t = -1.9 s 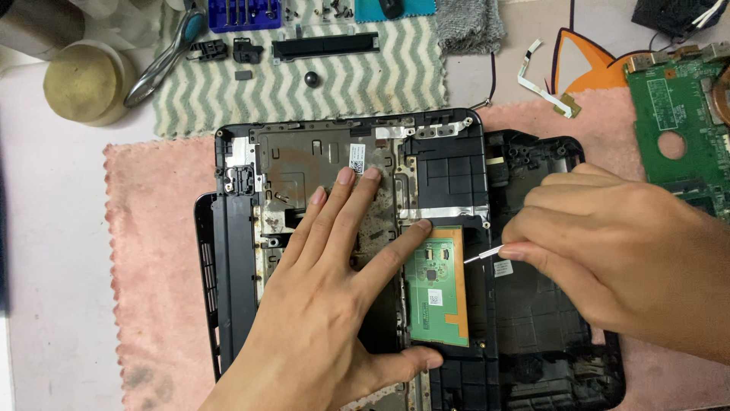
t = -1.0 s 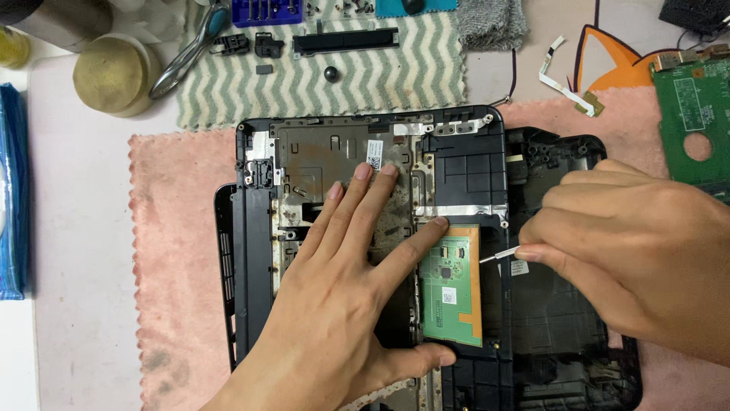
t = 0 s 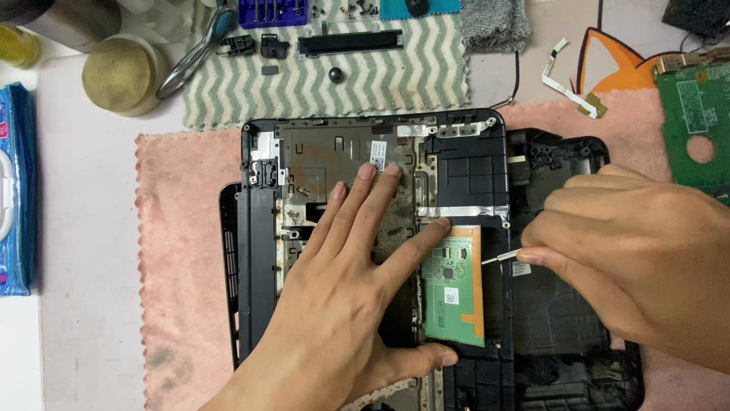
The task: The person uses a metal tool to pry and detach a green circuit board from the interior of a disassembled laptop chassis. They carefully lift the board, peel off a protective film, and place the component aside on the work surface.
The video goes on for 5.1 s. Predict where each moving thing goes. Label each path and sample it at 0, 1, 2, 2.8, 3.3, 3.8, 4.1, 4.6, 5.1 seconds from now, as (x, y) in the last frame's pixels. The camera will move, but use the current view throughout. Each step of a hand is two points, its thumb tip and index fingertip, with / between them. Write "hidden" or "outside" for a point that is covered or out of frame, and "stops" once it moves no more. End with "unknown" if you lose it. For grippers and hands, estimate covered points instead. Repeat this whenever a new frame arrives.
thin metal screwdriver: (516, 253) (515, 259) (491, 267) (515, 277) (526, 287) (538, 296) (541, 289) (536, 296) (557, 255)
green touchpad circuit board with orange edge: (453, 285) (453, 285) (464, 288) (469, 294) (469, 290) (466, 289) (466, 288) (468, 294) (462, 289)
left hand: (462, 362)/(445, 221) (466, 365)/(449, 223) (483, 379)/(471, 219) (508, 375)/(476, 216) (507, 368)/(476, 215) (505, 363)/(474, 212) (505, 364)/(474, 213) (505, 369)/(477, 219) (502, 366)/(469, 209)
right hand: (526, 255)/(545, 269) (522, 257)/(575, 279) (534, 276)/(558, 300) (536, 276)/(583, 304) unknown

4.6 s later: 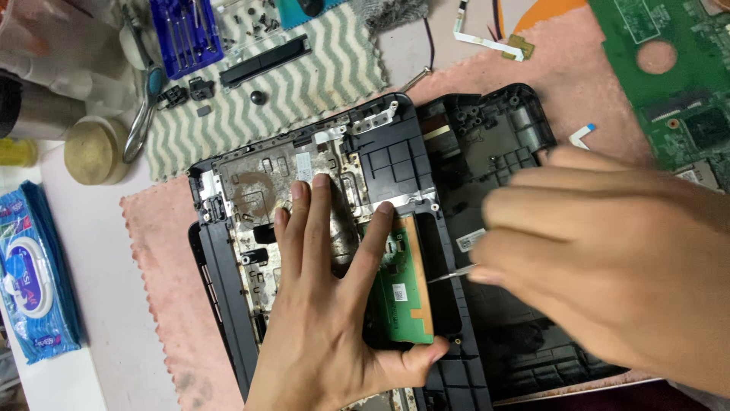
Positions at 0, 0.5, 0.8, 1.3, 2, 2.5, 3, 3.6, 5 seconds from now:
thin metal screwdriver: (468, 271) (504, 218) (477, 231) (477, 231) (477, 231) (477, 231) (477, 231) (477, 231) (465, 352)
green touchpad circuit board with orange edge: (403, 282) (388, 280) (379, 285) (309, 318) (222, 391) outside outside (248, 410) (341, 320)
black laptop palmrest frame with metal plate: (333, 283) (333, 283) (333, 283) (301, 291) (251, 344) (258, 369) (259, 367) (262, 361) (299, 312)
left hand: (449, 349)/(387, 209) (441, 347)/(372, 202) (433, 358)/(362, 209) (357, 410)/(284, 229) outside/(213, 383) outside outside/(218, 405) outside/(240, 404) (377, 373)/(331, 325)
right hand: (491, 261)/(531, 267) (509, 218)/(510, 210) (452, 306)/(433, 225) (404, 329)/(383, 269) outside/(287, 302) outside/(296, 319) outside/(307, 318) outside/(323, 310) (478, 369)/(463, 346)

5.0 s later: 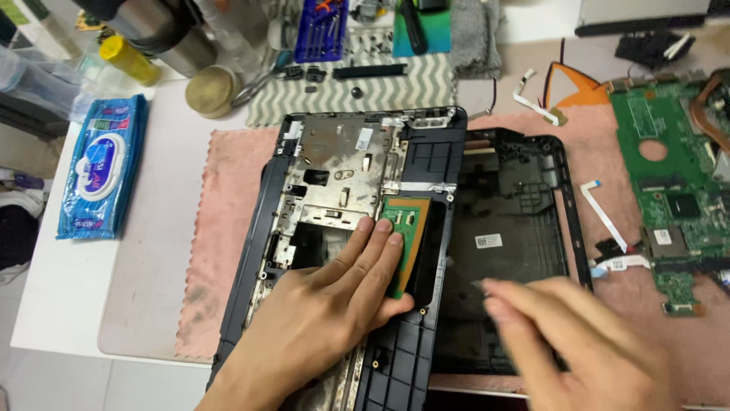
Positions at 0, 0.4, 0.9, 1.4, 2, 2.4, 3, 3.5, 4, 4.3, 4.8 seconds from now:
thin metal screwdriver: (488, 290) (463, 302) (437, 275) (435, 273) (435, 273) (436, 273) (442, 275) (439, 273) (433, 260) (450, 285) (421, 274)
green touchpad circuit board with orange edge: (399, 243) (402, 244) (401, 243) (400, 243) (400, 244) (401, 243) (405, 242) (409, 241) (408, 240) (389, 233) (362, 226)
black laptop palmrest frame with metal plate: (348, 251) (357, 249) (358, 247) (357, 247) (357, 247) (357, 245) (359, 242) (359, 239) (355, 242) (342, 240) (320, 241)
left hand: (409, 298)/(396, 239) (410, 298)/(401, 237) (410, 295)/(404, 237) (407, 294)/(402, 237) (407, 297)/(403, 239) (408, 296)/(404, 239) (412, 289)/(407, 236) (426, 290)/(413, 237) (428, 291)/(412, 240) (408, 278)/(391, 230) (369, 272)/(359, 224)
right hand: (499, 295)/(490, 279) (451, 298)/(454, 297) (441, 290)/(453, 305) (441, 287)/(449, 291) (441, 285)/(448, 286) (441, 284)/(449, 285) (446, 291)/(453, 300) (438, 287)/(451, 315) (432, 275)/(444, 288) (444, 286)/(452, 290) (410, 263)/(415, 267)

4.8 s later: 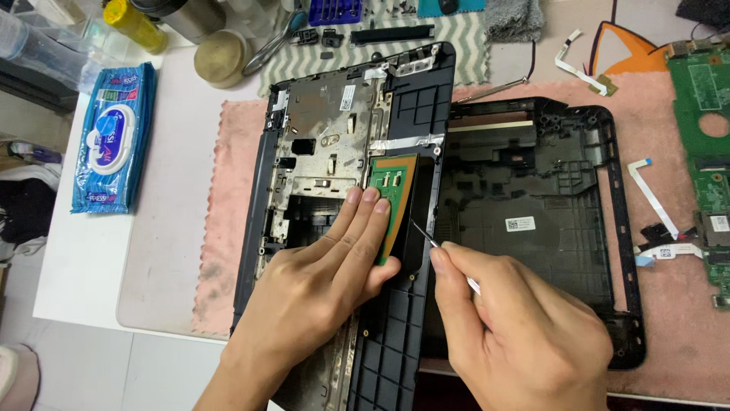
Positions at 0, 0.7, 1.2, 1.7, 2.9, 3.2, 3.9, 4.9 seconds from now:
thin metal screwdriver: (454, 263) (424, 243) (352, 230) (224, 208) (315, 194) (306, 168) (321, 191) (370, 122)
green touchpad circuit board with orange edge: (387, 208) (389, 219) (285, 213) (221, 220) (251, 215) (248, 214) (265, 227) (262, 226)
black laptop palmrest frame with metal plate: (340, 223) (338, 232) (234, 258) (197, 263) (221, 249) (218, 249) (228, 257) (223, 250)
left hand: (393, 257)/(384, 206) (399, 271)/(382, 215) (276, 286)/(282, 217) (231, 283)/(228, 220) (262, 275)/(244, 211) (259, 276)/(241, 213) (269, 289)/(268, 228) (271, 288)/(253, 231)
right hand: (442, 250)/(447, 255) (431, 254)/(438, 251) (334, 241)/(332, 235) (207, 221)/(230, 207) (302, 208)/(290, 203) (293, 186)/(292, 183) (296, 207)/(299, 205) (345, 119)/(348, 127)

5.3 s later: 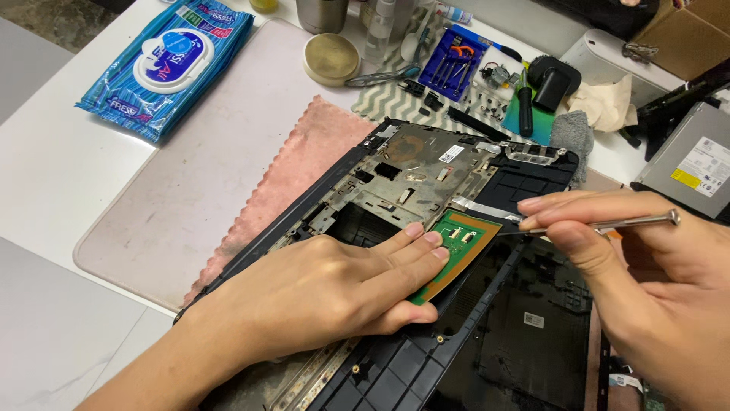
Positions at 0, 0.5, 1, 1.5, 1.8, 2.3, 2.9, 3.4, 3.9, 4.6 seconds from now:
thin metal screwdriver: (593, 225) (593, 245) (592, 240) (589, 217) (612, 219) (591, 225) (597, 255) (607, 269) (614, 243) (594, 239)
black laptop palmrest frame with metal plate: (380, 253) (385, 251) (395, 245) (404, 241) (402, 244) (404, 245) stops
left hand: (428, 313)/(432, 262) (428, 312)/(439, 250) (426, 317)/(448, 251) (424, 311)/(444, 245) (428, 319)/(448, 251) stops
right hand: (561, 214)/(547, 223) (546, 234)/(539, 237) (526, 250)/(522, 239) (519, 230)/(522, 222) (564, 221)/(551, 223) (539, 242)/(534, 237) (529, 255)/(526, 251) (541, 251)/(534, 260) (555, 245)/(549, 240) (530, 246)/(523, 250)

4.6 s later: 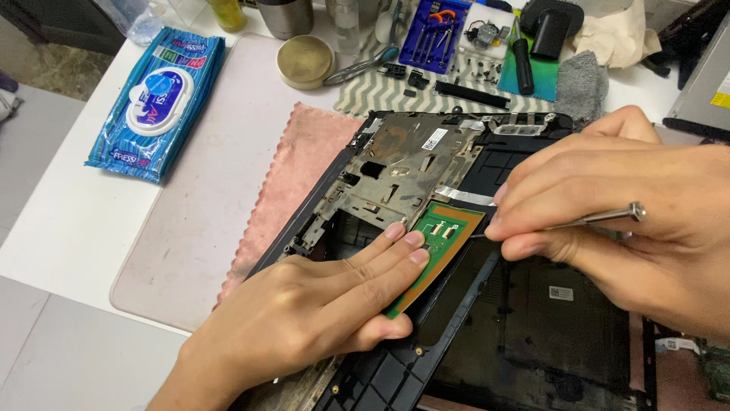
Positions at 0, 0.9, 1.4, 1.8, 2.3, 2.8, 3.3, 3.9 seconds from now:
thin metal screwdriver: (570, 221) (585, 217) (558, 197) (567, 236) (585, 264) (582, 252) (573, 204) (589, 236)
black laptop palmrest frame with metal plate: (379, 253) (371, 258) (371, 258) (373, 259) (368, 255) (366, 258) stops
left hand: (402, 321)/(412, 257) (394, 326)/(408, 257) (400, 330)/(409, 260) (400, 327)/(409, 260) (389, 323)/(403, 255) (393, 325)/(402, 257) (399, 331)/(405, 264) (412, 339)/(417, 269)
right hand: (501, 238)/(497, 243) (519, 233)/(512, 231) (497, 229)/(493, 228) (499, 255)/(488, 248) (511, 246)/(485, 255) (503, 248)/(495, 245) (516, 235)/(502, 231) (517, 261)/(496, 246)

